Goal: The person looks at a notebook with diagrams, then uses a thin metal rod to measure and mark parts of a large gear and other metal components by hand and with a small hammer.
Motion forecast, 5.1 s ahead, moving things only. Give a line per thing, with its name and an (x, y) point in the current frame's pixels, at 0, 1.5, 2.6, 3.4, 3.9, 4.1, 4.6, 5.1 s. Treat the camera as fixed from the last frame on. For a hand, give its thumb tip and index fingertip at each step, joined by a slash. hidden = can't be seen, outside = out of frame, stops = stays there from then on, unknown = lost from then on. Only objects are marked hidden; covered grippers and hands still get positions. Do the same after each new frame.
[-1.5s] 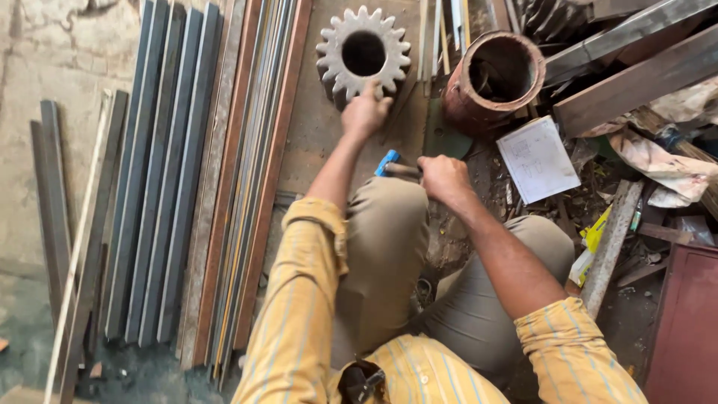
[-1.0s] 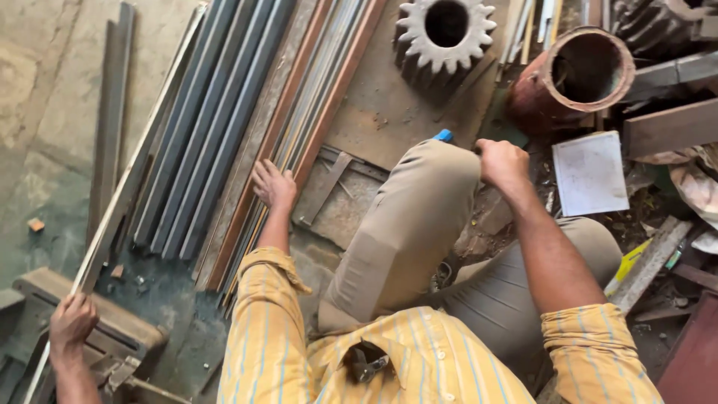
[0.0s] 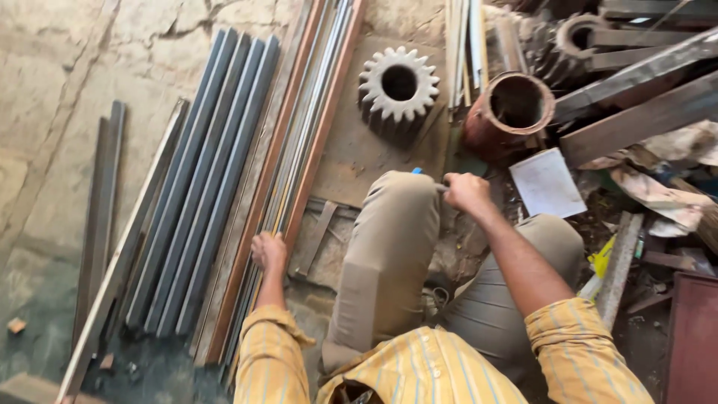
small blue-headed hammer: (431, 182) (435, 185) (429, 184) (436, 185) (430, 185) (436, 190) (425, 118) (414, 112)
thin yellowish metal rod: (301, 123) (394, 84) (449, 35) (471, 35) (387, 97) (369, 103) (373, 101) (372, 99)
left hand: (281, 230)/(267, 232) (355, 192)/(351, 193) (446, 75)/(468, 49) (459, 37)/(486, 50) (385, 117)/(388, 132) (351, 168)/(355, 182) (349, 167)/(346, 174) (348, 167)/(345, 173)
right hand: (448, 191)/(445, 180) (451, 195)/(448, 181) (447, 196)/(445, 185) (446, 192)/(443, 183) (445, 195)/(452, 182) (455, 206)/(457, 197) (445, 151)/(447, 154) (424, 138)/(427, 152)

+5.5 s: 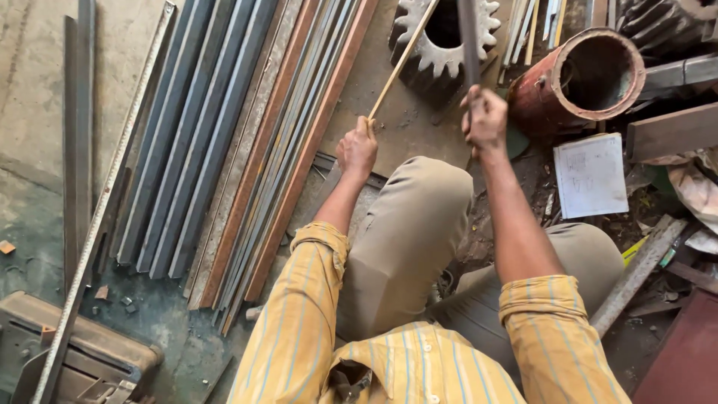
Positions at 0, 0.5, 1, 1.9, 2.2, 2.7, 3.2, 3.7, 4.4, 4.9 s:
small blue-headed hammer: (469, 43) (448, 74) (467, 57) hidden hidden (459, 161) (472, 151) (470, 152) (477, 150) (470, 147)
thin yellowish metal rod: (417, 34) (419, 34) (417, 61) (374, 104) (379, 101) (423, 101) (554, 44) (533, 44) (402, 52) (405, 46)
left hand: (372, 123)/(365, 128) (367, 126)/(362, 130) (354, 160)/(350, 158) (362, 144)/(353, 141) (368, 150)/(361, 147) (423, 105)/(433, 116) (536, 14)/(570, 28) (517, 19)/(548, 23) (343, 190)/(348, 204) (389, 125)/(381, 131)
right hand: (476, 88)/(466, 109) (455, 119)/(458, 134) (468, 74)/(456, 94) (459, 137)/(467, 149) (466, 146)/(474, 150) (462, 157)/(475, 151) (466, 150)/(476, 150) (463, 152)/(475, 152) (488, 142)/(497, 141) (490, 140)/(499, 137)

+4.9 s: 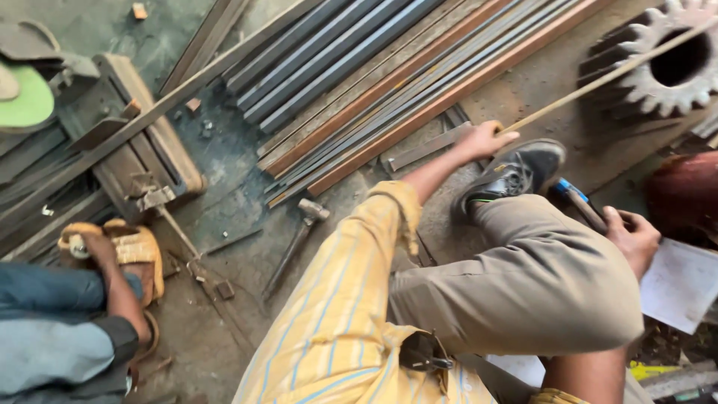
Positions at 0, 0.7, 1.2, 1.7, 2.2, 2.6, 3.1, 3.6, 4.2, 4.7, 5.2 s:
small blue-headed hammer: (582, 204) (577, 201) (566, 195) (554, 195) (570, 221) (554, 223) (572, 224) (633, 298) stops
thin yellowish metal rod: (623, 70) outside stops
white notebook with handwritten diagrams: (517, 368) (517, 368) (517, 368) (517, 368) (517, 368) (517, 368) (517, 368) (517, 368) (517, 368) (539, 381) (526, 375)
left hand: (518, 136)/(501, 136) (439, 82)/(438, 94) (281, 26)/(313, 21) (243, 12)/outside (314, 22)/(336, 15) (472, 117)/(466, 111) outside (646, 220)/(657, 199) (713, 226)/outside outside outside/(717, 181)
right hand: (611, 212)/(619, 214) (603, 206)/(611, 209) (593, 214)/(601, 212) (579, 215)/(588, 213) (580, 229)/(583, 231) (532, 213)/(538, 214) (510, 187)/(511, 186) (614, 191)/(641, 205) (490, 328)/(507, 325) (459, 316)/(470, 311) (454, 325)/(467, 334)

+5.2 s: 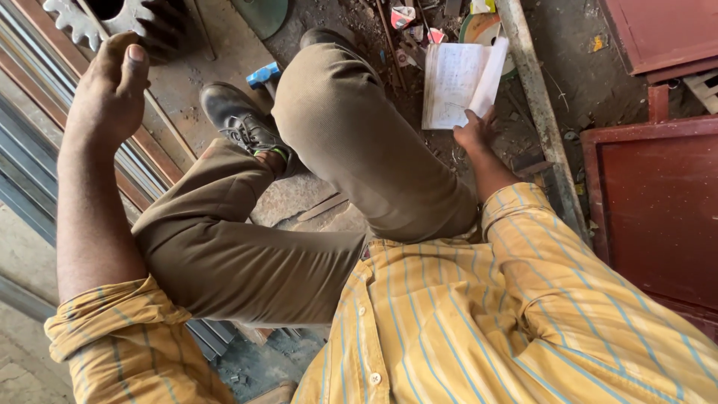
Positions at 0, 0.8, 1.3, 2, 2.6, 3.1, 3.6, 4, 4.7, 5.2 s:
white notebook with handwritten diagrams: (461, 85) (471, 87) (456, 85) (458, 80) (441, 79) (442, 82) (444, 93) (437, 99) stops
left hand: (139, 46)/(130, 35) (139, 45)/(129, 35) (138, 51)/(130, 40) (146, 52)/(145, 44) (133, 56)/(138, 57) (139, 61)/(151, 67) (150, 69)/(164, 72) (138, 61)/(156, 61) (185, 39)/(170, 26) (181, 26)/(165, 22)
right hand: (454, 127)/(467, 108) (464, 118)/(500, 100) (455, 107)/(459, 92) (463, 101)/(470, 94) (431, 147)/(440, 105) (429, 145)/(438, 109) (456, 128)/(474, 88) (404, 101)/(406, 85) outside (501, 1)/outside

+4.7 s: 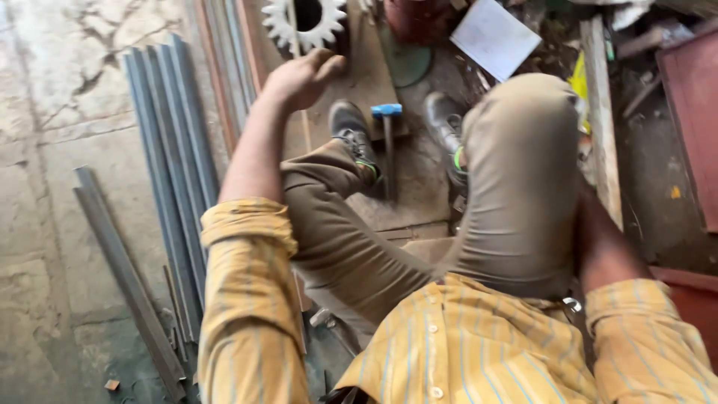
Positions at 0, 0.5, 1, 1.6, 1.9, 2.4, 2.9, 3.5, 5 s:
small blue-headed hammer: (388, 144) (388, 144) (388, 144) (388, 144) (388, 144) (366, 125) (368, 129) (382, 122) (371, 116)
thin yellowish metal rod: (295, 45) (295, 45) (295, 45) (295, 45) (295, 45) (295, 45) (295, 45) (273, 50) (266, 75)
left hand: (339, 60)/(327, 50) (344, 51)/(327, 46) (328, 67)/(314, 55) (325, 53)/(312, 35) (334, 40)/(326, 3) outside outside (301, 129)/(283, 128) (298, 202)/(301, 212)
right hand: (565, 91)/(552, 79) (560, 127)/(552, 110) (424, 47)/(414, 64) (305, 72)/(302, 72) (322, 46)/(320, 46) (361, 140)/(365, 138) (372, 175)/(378, 168) (390, 136)/(393, 128) (366, 148)/(365, 144)

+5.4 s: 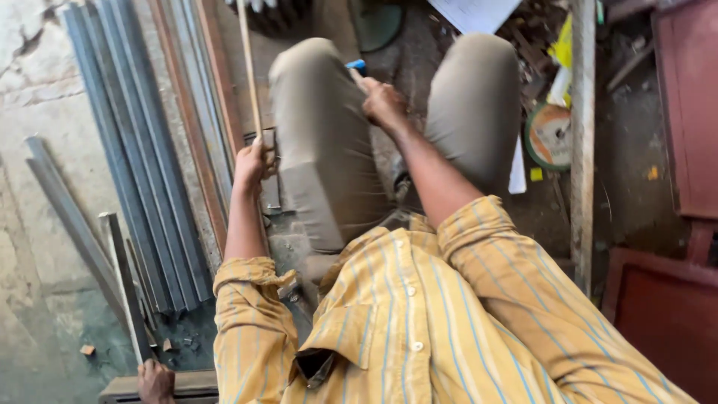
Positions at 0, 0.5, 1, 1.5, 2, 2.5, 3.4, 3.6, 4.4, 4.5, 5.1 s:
small blue-headed hammer: (359, 79) (353, 63) (354, 66) (354, 69) (371, 91) (335, 50) outside outside outside outside (300, 1)
thin yellowish metal rod: (248, 56) outside outside outside (208, 12) (222, 49) (241, 14) (232, 12) outside outside (232, 10)
left hand: (259, 137)/(271, 150) (238, 2)/outside outside outside outside (262, 108)/(274, 120) (283, 104)/(284, 113) (281, 107)/(283, 117) outside outside (274, 89)/(287, 101)
right hand: (369, 96)/(362, 84) (366, 66)/(369, 58) (358, 73)/(373, 71) (356, 71)/(365, 68) (372, 96)/(374, 90) (372, 102)/(371, 105) (307, 2)/(323, 8) (337, 14)/(354, 22) (356, 50)/(369, 43) (353, 54)/(366, 45) (343, 29)/(360, 37)

